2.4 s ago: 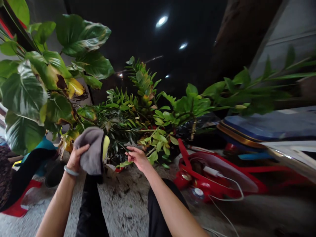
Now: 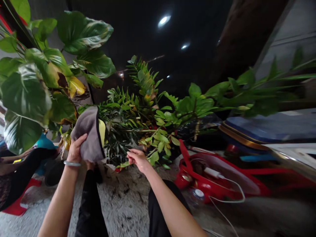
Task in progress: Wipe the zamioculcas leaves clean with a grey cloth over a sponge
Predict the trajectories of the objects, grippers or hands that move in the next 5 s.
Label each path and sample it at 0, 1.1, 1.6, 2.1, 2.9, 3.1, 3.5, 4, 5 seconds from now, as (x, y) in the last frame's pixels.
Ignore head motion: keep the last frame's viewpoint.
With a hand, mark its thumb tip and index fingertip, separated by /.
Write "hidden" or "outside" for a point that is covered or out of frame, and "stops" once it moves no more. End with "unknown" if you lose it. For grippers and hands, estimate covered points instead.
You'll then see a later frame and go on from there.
grey and yellow cloth: (90, 134) (122, 129) (125, 137) (121, 153) (102, 149) (106, 175) (106, 161) (111, 135) (122, 152)
left hand: (88, 136)/(86, 133) (119, 130)/(116, 124) (125, 133)/(123, 124) (119, 148)/(119, 136) (102, 147)/(100, 146) (102, 167)/(101, 162) (107, 157)/(104, 154) (108, 137)/(106, 135) (119, 146)/(119, 135)

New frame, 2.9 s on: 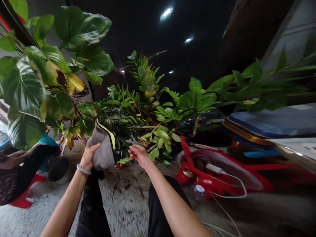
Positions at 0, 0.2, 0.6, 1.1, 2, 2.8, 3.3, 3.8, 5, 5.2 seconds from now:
grey and yellow cloth: (102, 146) (106, 171) (106, 158) (111, 132) (121, 148) (102, 150) (98, 136) hidden (111, 142) (109, 167)
left hand: (102, 144)/(100, 143) (102, 163)/(101, 158) (107, 154)/(105, 151) (108, 134)/(106, 132) (118, 142)/(118, 132) (101, 146)/(99, 144) (98, 140)/(96, 138) unknown

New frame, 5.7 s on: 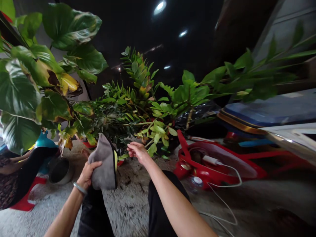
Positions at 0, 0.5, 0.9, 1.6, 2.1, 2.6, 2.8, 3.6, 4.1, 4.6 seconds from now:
grey and yellow cloth: (104, 165) (100, 151) (96, 126) (116, 125) (108, 121) (94, 139) (102, 152) (108, 168) (117, 154) (112, 145)
left hand: (104, 160)/(101, 158) (98, 148)/(96, 145) (93, 125)/(93, 124) (115, 127)/(112, 125) (106, 123)/(104, 121) (92, 136)/(91, 132) (102, 148)/(100, 146) (107, 160)/(106, 154) (119, 148)/(117, 143) (112, 143)/(111, 139)

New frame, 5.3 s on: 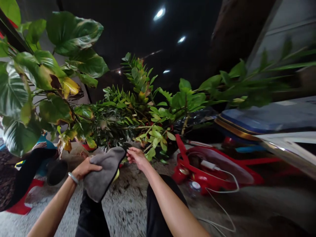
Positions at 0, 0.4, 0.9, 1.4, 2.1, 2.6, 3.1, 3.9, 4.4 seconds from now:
grey and yellow cloth: (103, 172) (99, 158) (108, 130) (106, 126) (109, 159) (98, 163) (94, 146) (111, 172) hidden
left hand: (102, 166)/(104, 159) (100, 153)/(98, 150) (107, 132)/(105, 129) (106, 129)/(104, 126) (109, 154)/(108, 149) (97, 157)/(95, 157) (93, 146)/(91, 146) (108, 163)/(108, 157) unknown

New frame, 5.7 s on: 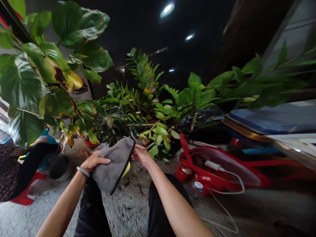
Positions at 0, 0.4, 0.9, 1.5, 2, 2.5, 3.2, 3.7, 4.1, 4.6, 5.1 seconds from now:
grey and yellow cloth: (114, 165) (105, 149) (97, 134) (99, 133) (109, 129) (121, 143) (102, 130) (97, 138) (111, 174) (113, 165) (101, 141)
left hand: (111, 159)/(112, 151) (104, 145)/(102, 142) (96, 136)/(94, 134) (97, 131)/(93, 129) (107, 125)/(103, 123) (117, 138)/(117, 129) (100, 131)/(99, 130) (95, 135)/(94, 134) (109, 163)/(109, 158) (112, 159)/(110, 156) (103, 146)/(100, 145)

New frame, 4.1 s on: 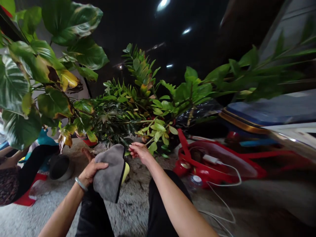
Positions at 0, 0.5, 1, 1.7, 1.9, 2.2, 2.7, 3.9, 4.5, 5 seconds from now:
grey and yellow cloth: (110, 172) (111, 164) (99, 141) (119, 149) (118, 146) (119, 132) (106, 126) hidden (92, 132) (93, 131)
left hand: (108, 162)/(107, 157) (111, 158)/(109, 155) (101, 145)/(99, 144) (119, 145)/(118, 141) (113, 139)/(114, 130) (117, 133)/(115, 130) (104, 128)/(103, 125) unknown

